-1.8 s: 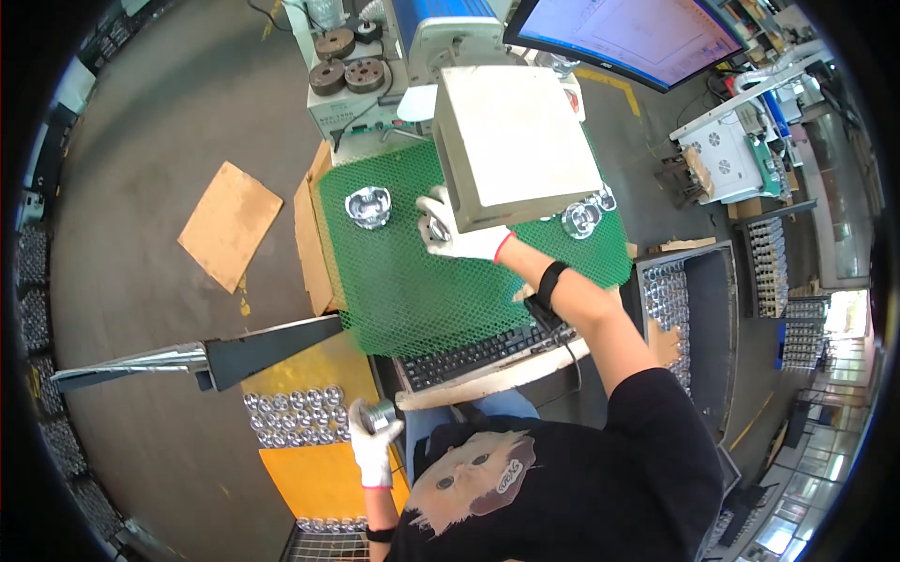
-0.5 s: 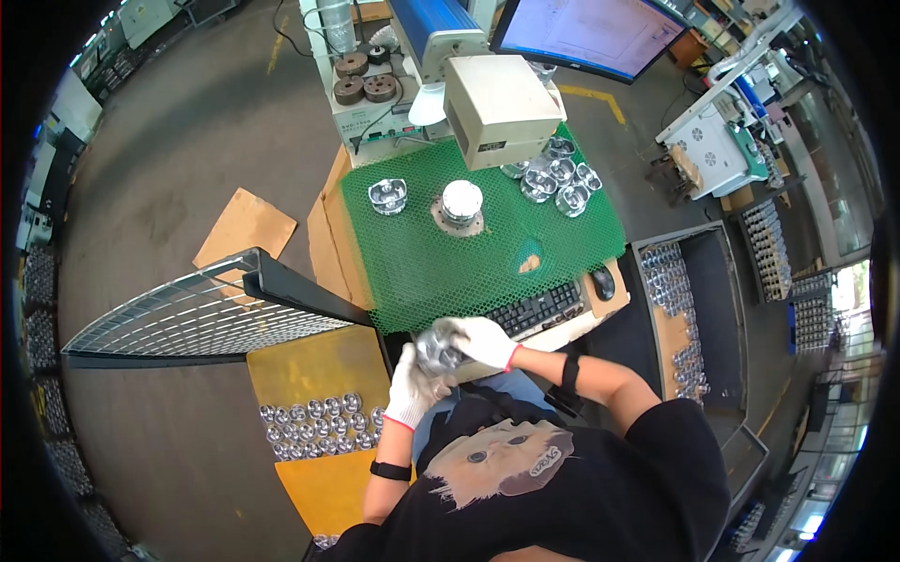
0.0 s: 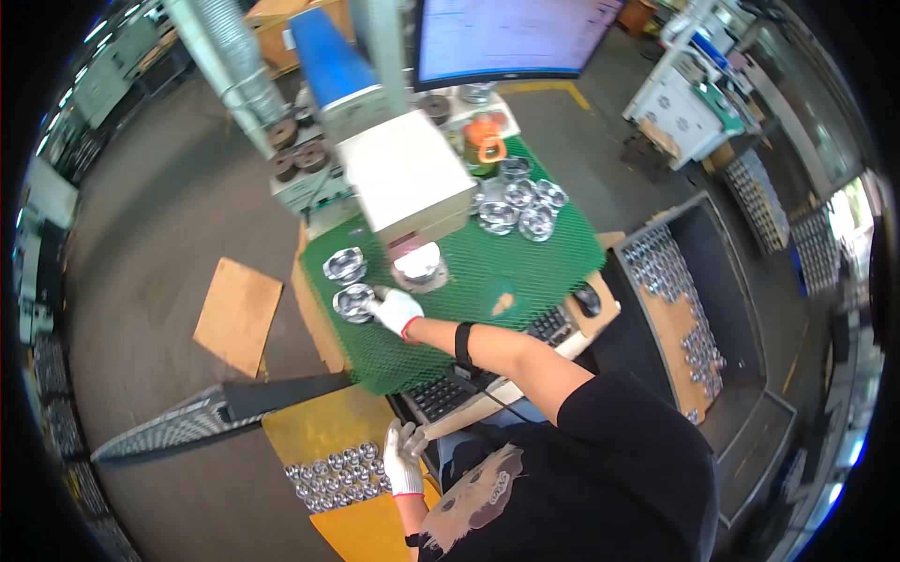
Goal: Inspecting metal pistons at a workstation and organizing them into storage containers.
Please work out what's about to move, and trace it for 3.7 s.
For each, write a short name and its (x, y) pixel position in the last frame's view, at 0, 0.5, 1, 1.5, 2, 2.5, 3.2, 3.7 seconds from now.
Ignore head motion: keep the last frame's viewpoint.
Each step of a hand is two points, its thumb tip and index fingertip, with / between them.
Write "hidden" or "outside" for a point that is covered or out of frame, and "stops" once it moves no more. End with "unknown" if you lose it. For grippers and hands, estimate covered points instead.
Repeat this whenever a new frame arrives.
silver metal piston: (416, 263) (416, 263) (416, 263) (416, 263) (416, 263) (416, 263) (413, 344) (406, 456)
silver metal piston: (536, 222) (533, 227) (539, 330) (381, 398) (407, 405) (512, 355) (447, 307) (408, 277)
left hand: (388, 431)/(394, 421) (426, 377)/(430, 371) (419, 412)/(418, 402) (414, 417)/(360, 393) (413, 418)/(381, 390) (406, 338)/(369, 321) (437, 362)/(392, 335) (430, 464)/(386, 454)
right hand: (368, 305)/(375, 298) (535, 247)/(534, 236) (531, 320)/(530, 322) (411, 366)/(391, 373) (419, 398)/(413, 383) (518, 328)/(499, 341) (425, 266)/(420, 258) (403, 292)/(400, 280)

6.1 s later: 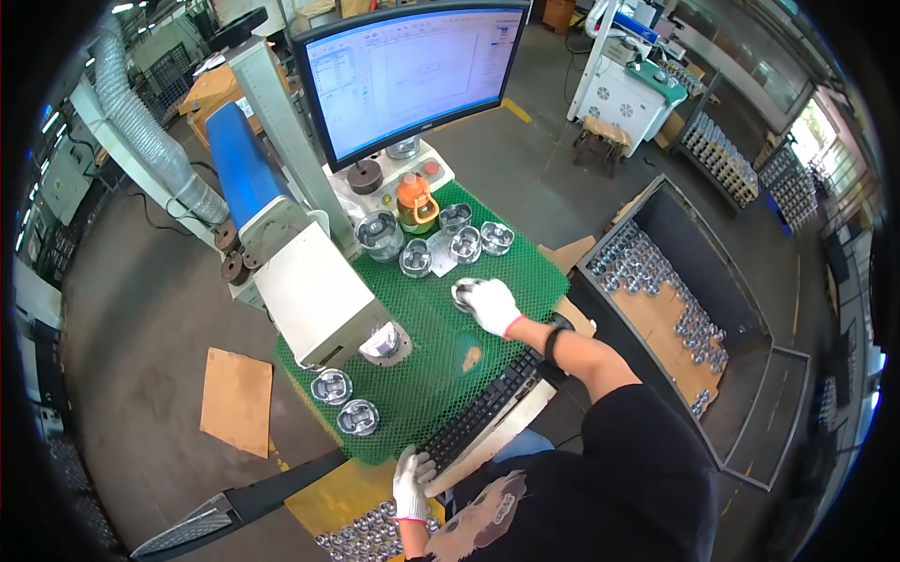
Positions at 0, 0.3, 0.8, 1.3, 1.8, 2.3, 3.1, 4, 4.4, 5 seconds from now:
silver metal piston: (380, 341) (380, 341) (380, 341) (380, 341) (375, 356) (369, 373) (404, 509) (426, 487) (418, 426) (396, 396)
silver metal piston: (467, 294) (478, 407) (379, 484) (397, 460) (487, 385) (439, 366) (372, 335) stops
left hand: (410, 457)/(412, 447) (443, 464)/(431, 450) (416, 484)/(360, 468) (418, 457)/(394, 444) (387, 377)/(348, 360) (401, 379)/(357, 363) (431, 512)/(390, 503) (436, 478)/(423, 463) (401, 454)/(421, 442) (405, 463)/(413, 458)
right hand: (467, 302)/(462, 297) (475, 391)/(477, 391) (396, 443)/(376, 442) (409, 446)/(397, 423) (498, 357)/(481, 371) (414, 348)/(403, 311) (375, 342)/(368, 331) (463, 470)/(442, 448) (428, 409)/(423, 401) (482, 246)/(488, 236)

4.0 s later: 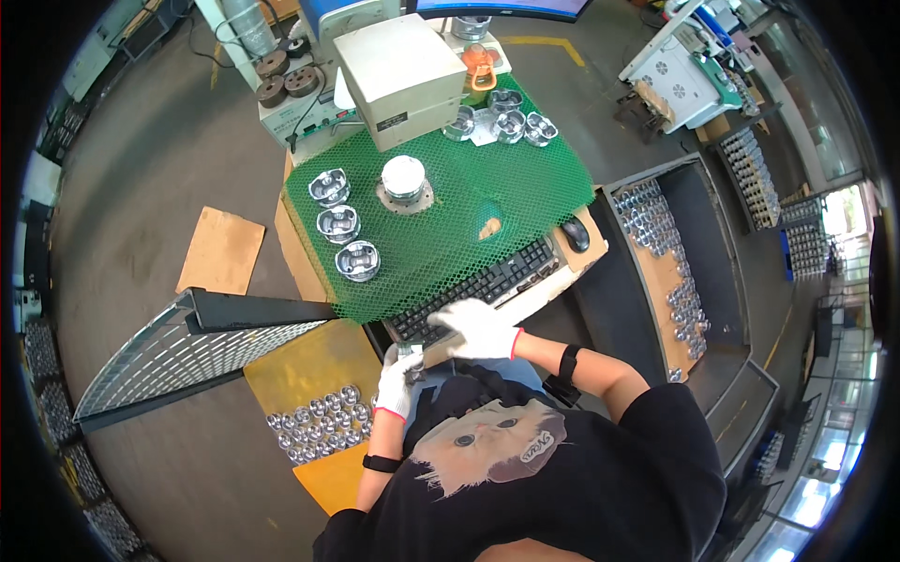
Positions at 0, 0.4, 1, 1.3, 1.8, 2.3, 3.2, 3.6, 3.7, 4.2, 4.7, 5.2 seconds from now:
silver metal piston: (408, 360) (419, 284) (404, 247) stops
silver metal piston: (404, 178) (404, 178) (404, 178) (404, 178) (404, 178) (404, 178) (388, 193) (381, 201) (380, 202) (377, 372) (375, 371) (359, 332)
silver metal piston: (540, 129) (540, 129) (539, 128) (537, 146) (425, 281) (413, 326) (504, 257) (452, 226) (444, 221) (394, 193) (386, 188) (404, 176)
left hand: (418, 355)/(405, 340) (389, 319)/(410, 315) (389, 334)/(395, 334) (389, 317)/(391, 313) (435, 326)/(417, 304) (397, 357)/(398, 319) (393, 240)/(365, 217) (400, 206)/(376, 189) (403, 220)/(366, 191) (401, 374)/(361, 364) (402, 375)/(354, 362) (386, 342)/(326, 311)
right hand: (451, 349)/(435, 320) (430, 275)/(425, 267) (521, 135)/(528, 129) (532, 155)/(532, 151) (451, 250)/(424, 264) (412, 282)/(387, 308) (514, 236)/(494, 246) (464, 203)/(464, 189) (444, 204)/(443, 186) (402, 185)/(398, 176) (381, 192)/(385, 176) (440, 271)/(430, 238)

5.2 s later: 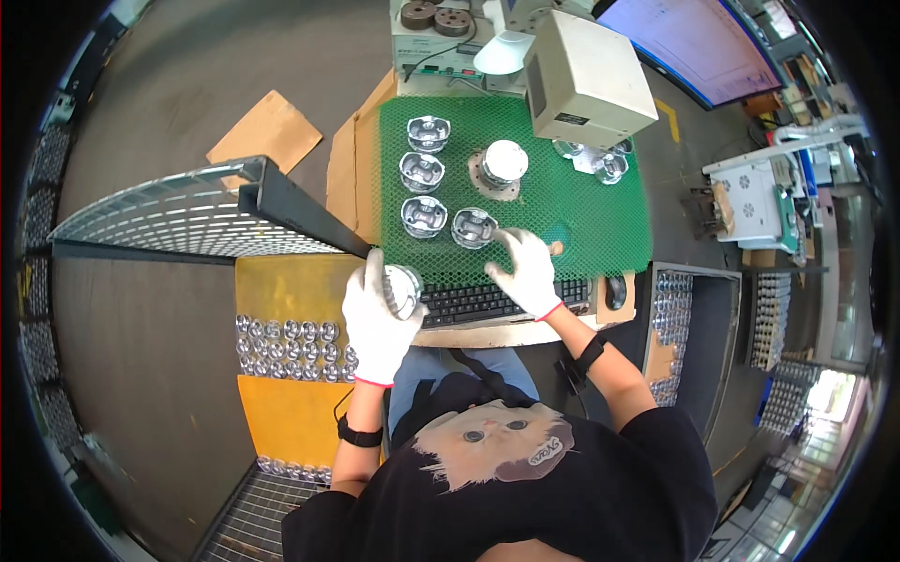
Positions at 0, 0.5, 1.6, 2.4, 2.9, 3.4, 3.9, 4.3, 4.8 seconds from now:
silver metal piston: (427, 133) (427, 133) (427, 133) (418, 187) (353, 488) (373, 498) (369, 473) stops
silver metal piston: (422, 171) (422, 171) (416, 172) (436, 230) (386, 466) (384, 474) (373, 451) (370, 456) (374, 459)
silver metal piston: (423, 216) (423, 216) (444, 229) (523, 289) (397, 375) (350, 474) (318, 429) (279, 442) (258, 453)
silver metal piston: (474, 228) (474, 228) hidden hidden (414, 333) (347, 449) (314, 409) (280, 425) (262, 438)
silver metal piston: (401, 291) (466, 309) (420, 268) (531, 327) (444, 378) (376, 469) (335, 425) (295, 440) (275, 455)
left hand: (414, 310)/(374, 254) (436, 299)/(473, 303) (412, 204)/(409, 186) (436, 225)/(431, 217) (378, 471)/(373, 476) (378, 483)/(375, 485) (368, 458)/(365, 462) (374, 464)/(367, 473) (396, 453)/(403, 456)
right hand: (491, 267)/(498, 234) (479, 298)/(475, 286) (423, 258)/(413, 238) (527, 316)/(531, 287) (440, 366)/(417, 355) (373, 458)/(359, 456) (330, 414)/(322, 416) (293, 435)/(286, 431) (272, 448)/(264, 444)

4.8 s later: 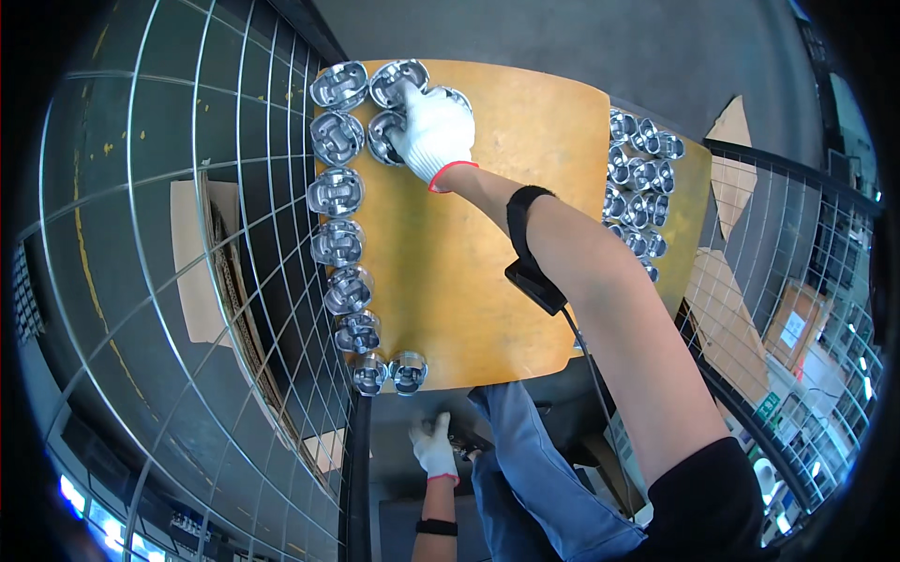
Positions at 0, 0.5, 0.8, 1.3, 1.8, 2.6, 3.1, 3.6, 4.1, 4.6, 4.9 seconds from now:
silver metal piston: (408, 372) (408, 372) (408, 372) (411, 354) (391, 245) (370, 288) hidden hidden hidden hidden hidden
silver metal piston: (447, 108) (408, 197) (393, 189) (393, 189) (393, 189) hidden hidden hidden hidden hidden hidden
left hand: (443, 416)/(420, 411) (387, 400)/(391, 408) (423, 392)/(423, 395) (464, 415)/(463, 412) (450, 437)/(450, 433) (456, 432)/(448, 425) (452, 426)/(441, 418) (574, 511)/(570, 501) (562, 544)/(566, 541) (557, 539)/(558, 538) (558, 540)/(558, 539)
right hand: (407, 127)/(414, 101) (378, 229)/(346, 192) (388, 274)/(379, 239) (421, 343)/(421, 335) (407, 239)/(418, 227) (541, 513)/(540, 507) (442, 549)/(440, 543) outside/(452, 557) (503, 558)/(502, 554) (525, 526)/(529, 525) (523, 520)/(525, 519)

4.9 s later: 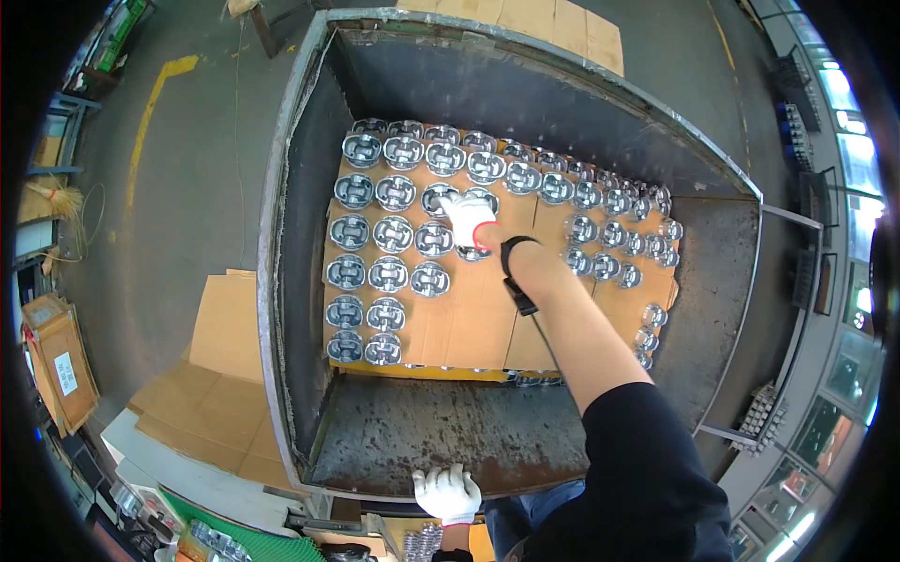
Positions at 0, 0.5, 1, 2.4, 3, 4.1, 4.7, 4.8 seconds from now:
bunch of three silver pistons: (463, 218) (487, 231) (577, 357) outside stops
bunch of three silver pistons: (402, 288) (402, 288) (402, 288) (402, 288) (402, 288) (469, 313) (494, 451) (445, 493)
left hand: (464, 476)/(459, 468) (470, 472)/(464, 472) (484, 457)/(473, 456) (350, 561)/outside (427, 511)/(402, 500) (440, 472)/(412, 454) (467, 538)/(445, 529) (458, 553)/(446, 544)
right hand: (455, 226)/(445, 203) (485, 244)/(487, 220) (561, 345)/(559, 331) outside (445, 387)/(452, 340) (459, 282)/(456, 296) (504, 455)/(488, 432) (456, 498)/(429, 475)

